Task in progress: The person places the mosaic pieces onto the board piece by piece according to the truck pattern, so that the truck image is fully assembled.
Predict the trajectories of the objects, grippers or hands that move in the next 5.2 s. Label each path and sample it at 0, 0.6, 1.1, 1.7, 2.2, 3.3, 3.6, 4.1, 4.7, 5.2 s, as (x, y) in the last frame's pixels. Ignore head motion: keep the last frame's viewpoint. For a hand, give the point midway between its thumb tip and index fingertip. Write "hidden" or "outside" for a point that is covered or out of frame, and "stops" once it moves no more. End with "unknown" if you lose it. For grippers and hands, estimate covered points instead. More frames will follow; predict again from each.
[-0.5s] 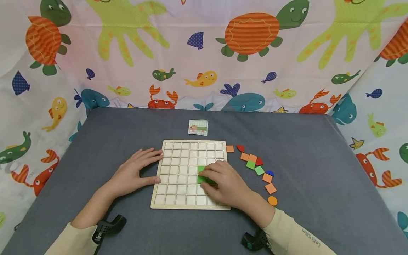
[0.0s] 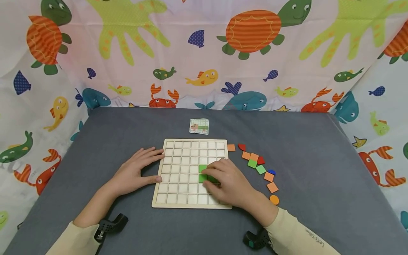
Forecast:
green square tile: (252, 164) (252, 164) (252, 164) (252, 164) (250, 166) (248, 168) (247, 169) (247, 168) (241, 169) (227, 168)
right hand: (204, 179) (215, 173) (231, 171) (248, 169) (250, 168) (250, 168) (248, 168) (248, 169) (241, 169) (229, 168)

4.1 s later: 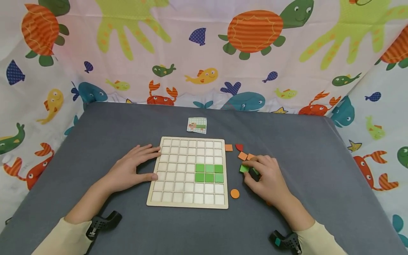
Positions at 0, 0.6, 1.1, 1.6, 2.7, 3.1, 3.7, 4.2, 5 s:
green square tile: (244, 169) (238, 169) (224, 168) (208, 170) (191, 167) stops
right hand: (245, 169) (238, 169) (226, 167) (209, 169) (192, 167) (192, 167) (191, 167) (197, 167) (214, 169)

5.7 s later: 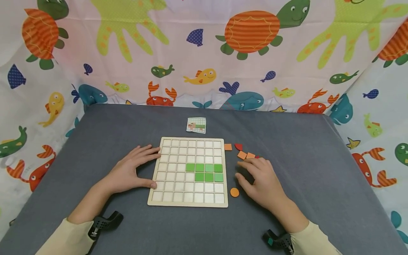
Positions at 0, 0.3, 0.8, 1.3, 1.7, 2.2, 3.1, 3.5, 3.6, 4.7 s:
light green square tile: (256, 169) (256, 169) (257, 168) (256, 169) (256, 168) (251, 168) (227, 167) (205, 171) (203, 172) (190, 176)
right hand: (238, 169) (249, 167) (255, 167) (255, 168) (255, 168) (251, 168) (227, 167) (206, 170) (203, 171) (190, 176)

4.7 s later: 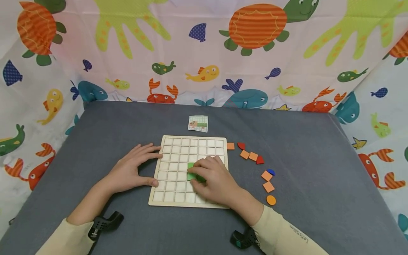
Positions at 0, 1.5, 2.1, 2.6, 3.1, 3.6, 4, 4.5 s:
orange square tile: hidden hidden (253, 156) (253, 156) (246, 157) (230, 163) (215, 168) (193, 171)
right hand: (191, 176) (241, 157) (252, 156) (252, 156) (246, 156) (228, 163) (214, 167) (192, 171)

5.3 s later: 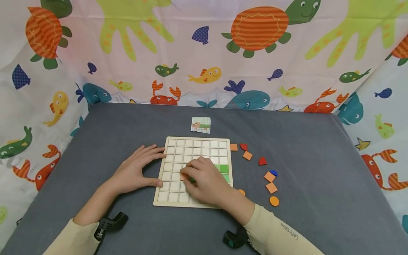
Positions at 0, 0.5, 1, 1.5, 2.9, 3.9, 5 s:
orange square tile: (234, 147) (234, 147) (234, 147) hidden (234, 147) (230, 146) (188, 165)
right hand: (183, 177) (185, 176) (202, 161) (225, 147) (234, 147) (229, 145) (189, 165)

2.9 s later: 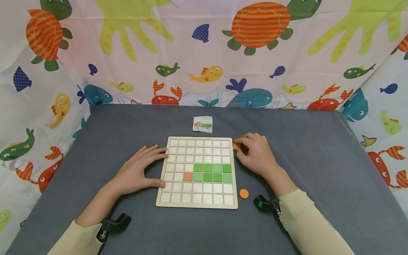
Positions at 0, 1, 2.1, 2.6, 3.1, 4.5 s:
orange square tile: (237, 146) (233, 145) (191, 165) stops
right hand: (236, 146) (231, 144) (191, 165) (189, 167) (190, 167) (213, 158)

